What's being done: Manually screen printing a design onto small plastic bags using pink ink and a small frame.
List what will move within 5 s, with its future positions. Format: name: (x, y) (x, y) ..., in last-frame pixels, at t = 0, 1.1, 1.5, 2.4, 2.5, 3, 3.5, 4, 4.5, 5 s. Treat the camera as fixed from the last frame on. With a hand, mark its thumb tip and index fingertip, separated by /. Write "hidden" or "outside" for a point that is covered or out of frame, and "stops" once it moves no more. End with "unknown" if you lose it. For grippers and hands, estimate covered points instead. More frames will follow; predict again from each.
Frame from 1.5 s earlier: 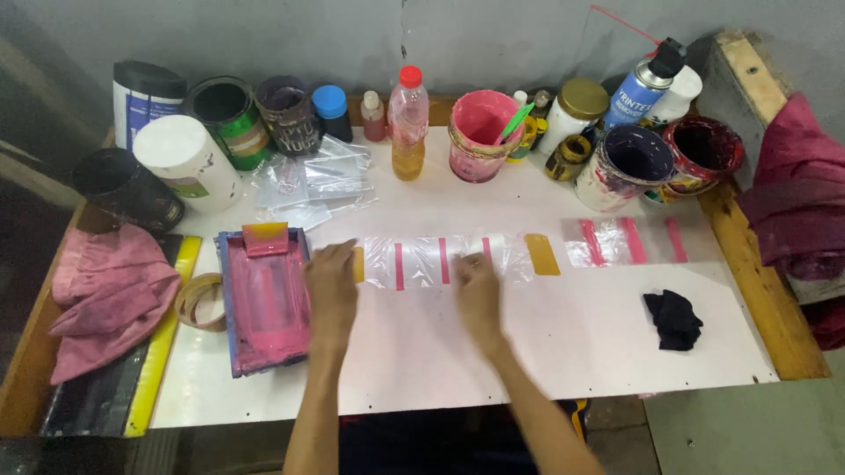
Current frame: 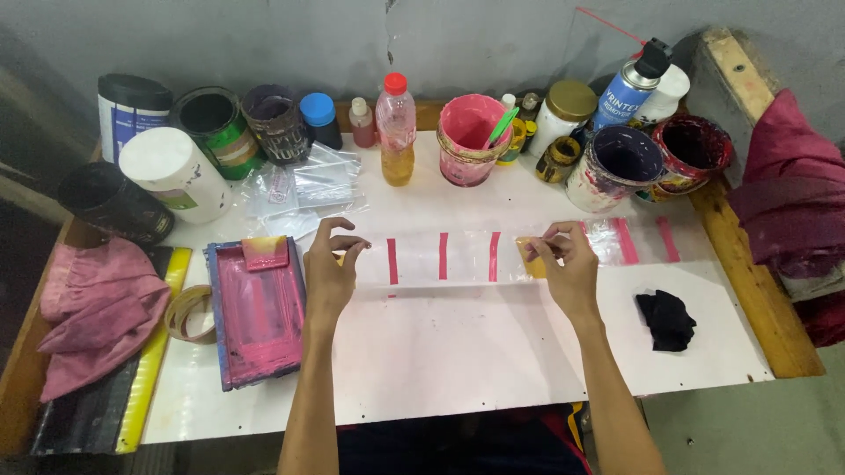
clear plastic bag with pink stripes: (444, 257) (628, 243) (628, 243) (628, 237) (632, 234) (628, 243) stops
black rag: (665, 319) (665, 319) (665, 319) (665, 319) (665, 319) (662, 306) (409, 269) (397, 285) (414, 247) (441, 255)
left hand: (362, 246)/(356, 228) (556, 242)/(560, 226) (558, 239)/(562, 226) (558, 236)/(561, 224) (556, 235)/(559, 224) (549, 233)/(552, 223) (499, 252)/(502, 238) (518, 261)/(519, 240) (517, 267)/(516, 241) (535, 271)/(534, 246)
right hand: (536, 240)/(546, 237) (712, 236)/(696, 224) (707, 231)/(693, 221) (705, 239)/(694, 218) (710, 233)/(696, 210) (660, 317)/(662, 296) (469, 299)/(459, 266) (461, 292)/(450, 268) (452, 277)/(438, 260) (453, 267)/(439, 256)

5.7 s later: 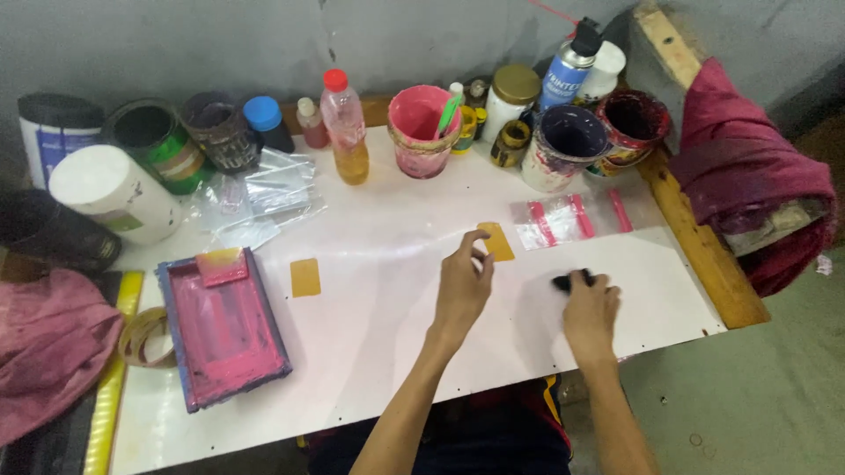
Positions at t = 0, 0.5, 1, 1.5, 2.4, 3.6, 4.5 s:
black rag: (570, 281) (599, 297) stops
clear plastic bag: hidden hidden hidden (279, 214) (412, 262) stops
left hand: (491, 260)/(489, 238) (397, 276)/(393, 294) (304, 272)/(305, 271) (332, 277)/(335, 269) (352, 242)/(345, 236) (340, 271)/(341, 260) (339, 271)/(340, 260)
right hand: (579, 299)/(572, 278) (484, 263)/(480, 259) (334, 245)/(329, 239) (328, 225)/(331, 225) (464, 267)/(473, 266) (484, 251)/(480, 235) (478, 251)/(483, 232)

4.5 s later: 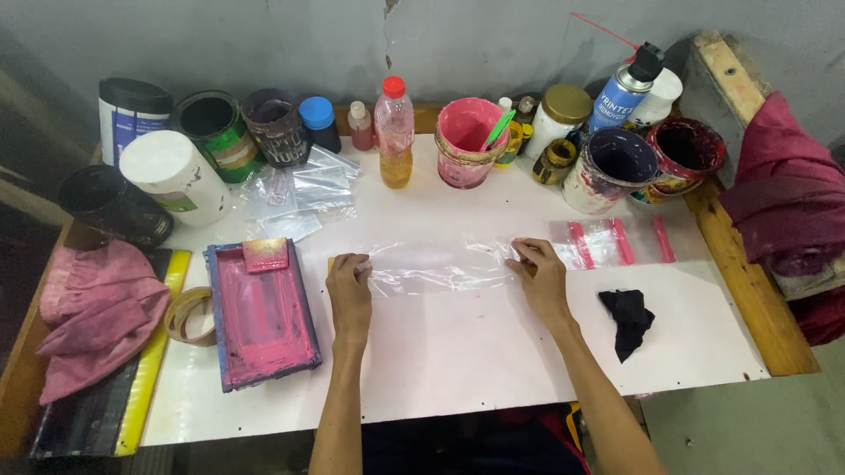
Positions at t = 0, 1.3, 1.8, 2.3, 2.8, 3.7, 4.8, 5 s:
small screen printing frame with pink ink: (263, 314) (263, 314) (263, 314) (263, 314) (263, 314) (263, 314) (283, 298) (335, 282)
left hand: (367, 269)/(368, 258) (364, 267)/(360, 255) (354, 265)/(360, 252) (353, 280)/(356, 256) (393, 274)/(384, 250) (272, 269)/(260, 258) (229, 294)/(224, 284) (282, 273)/(283, 266)
right hand: (505, 262)/(512, 244) (518, 266)/(508, 249) (519, 264)/(508, 243) (519, 268)/(510, 250) (512, 267)/(502, 245) (507, 255)/(504, 229) (371, 321)/(355, 301) (389, 300)/(379, 282)

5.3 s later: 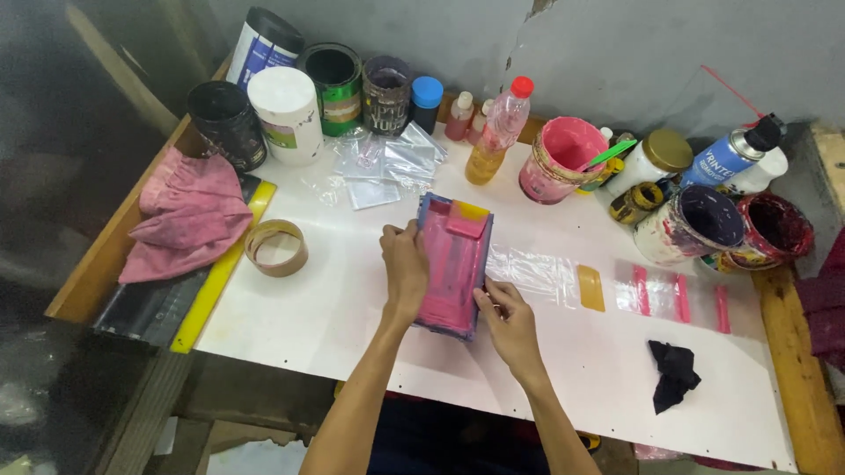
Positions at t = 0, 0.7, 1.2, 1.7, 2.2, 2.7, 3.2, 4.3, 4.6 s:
small screen printing frame with pink ink: (450, 267) (477, 255) (459, 260) (453, 261) stops
left hand: (420, 238)/(420, 227) (450, 223)/(453, 221) (429, 226)/(433, 230) (422, 226)/(425, 227) (430, 233)/(425, 223) (432, 226)/(428, 216) (429, 235)/(427, 222) (422, 231)/(423, 222) (424, 238)/(427, 219)
right hand: (474, 292)/(480, 273) (503, 279)/(513, 261) (488, 280)/(495, 266) (482, 279)/(488, 263) (482, 276)/(487, 261) (485, 270)/(490, 253) (482, 278)/(487, 261) stops

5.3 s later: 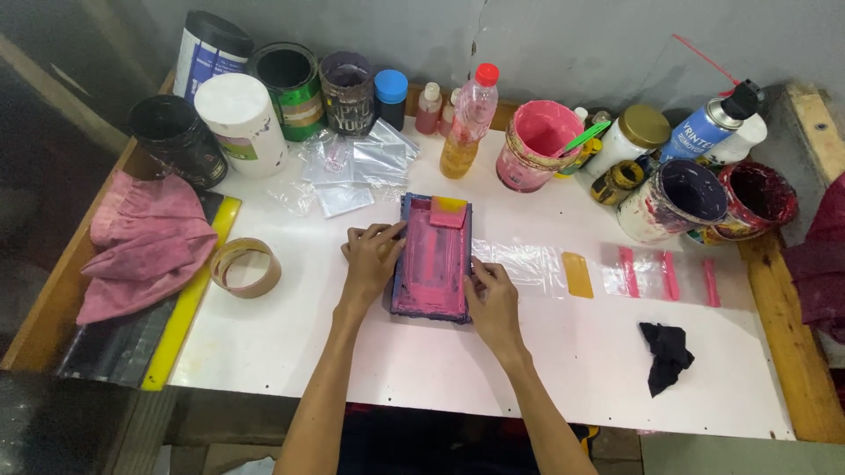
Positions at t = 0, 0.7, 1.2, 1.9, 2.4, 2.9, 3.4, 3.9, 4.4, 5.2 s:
small yellow squeegee: (448, 212) (448, 212) (448, 212) (446, 222) (439, 220) (437, 226) (438, 226) (438, 219) (436, 226) (433, 271)
left hand: (403, 244)/(406, 226) (400, 246)/(404, 228) (403, 247)/(408, 231) (405, 246)/(408, 233) (402, 247)/(407, 236) (401, 249)/(404, 240) stops
right hand: (465, 279)/(471, 257) (466, 275)/(473, 256) (453, 210)/(449, 196) (455, 222)/(448, 213) (451, 221)/(442, 217) (447, 224)/(441, 221) (447, 226)/(445, 222) (451, 218)/(447, 213) (450, 226)/(442, 224) (451, 274)/(440, 270)

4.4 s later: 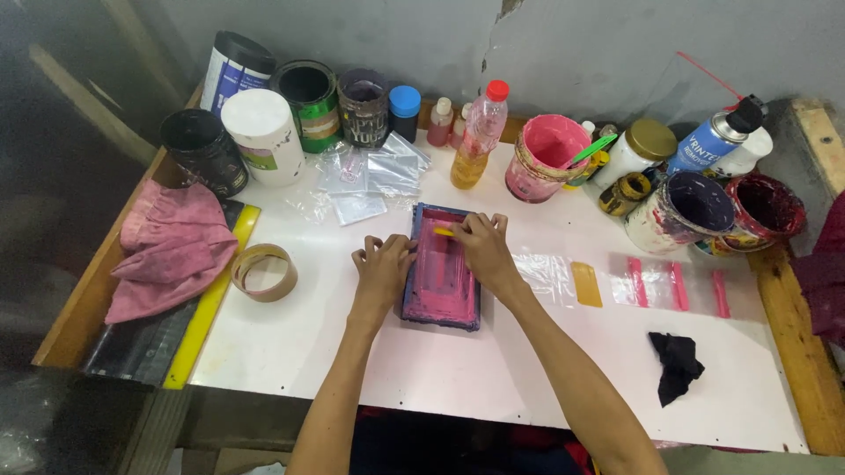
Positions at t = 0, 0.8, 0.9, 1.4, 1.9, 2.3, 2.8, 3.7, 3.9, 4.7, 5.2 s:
small screen printing frame with pink ink: (442, 267) (442, 266) (441, 268) (443, 266) (442, 266) (443, 268) (444, 268) (445, 268) (444, 267) (465, 260) (533, 300)
small yellow squeegee: (448, 234) (445, 276) (450, 248) (443, 248) (442, 284) (455, 221) (455, 218) (474, 215) stops
left hand: (412, 258)/(412, 251) (412, 258)/(411, 251) (412, 259)/(412, 252) (411, 260)/(412, 252) (412, 257)/(413, 253) (412, 257)/(414, 253) (413, 258)/(415, 252) (421, 251)/(413, 245) (421, 251)/(416, 249) (435, 246)/(432, 241) (502, 287)/(500, 287)
right hand: (460, 235)/(453, 233) (461, 282)/(450, 278) (463, 251)/(454, 246) (459, 251)/(450, 248) (463, 291)/(450, 282) (464, 213)/(453, 209) (455, 212)/(451, 203) (489, 285)/(485, 267) (489, 286)/(485, 267) (521, 267)/(511, 253) (568, 315)/(571, 305)

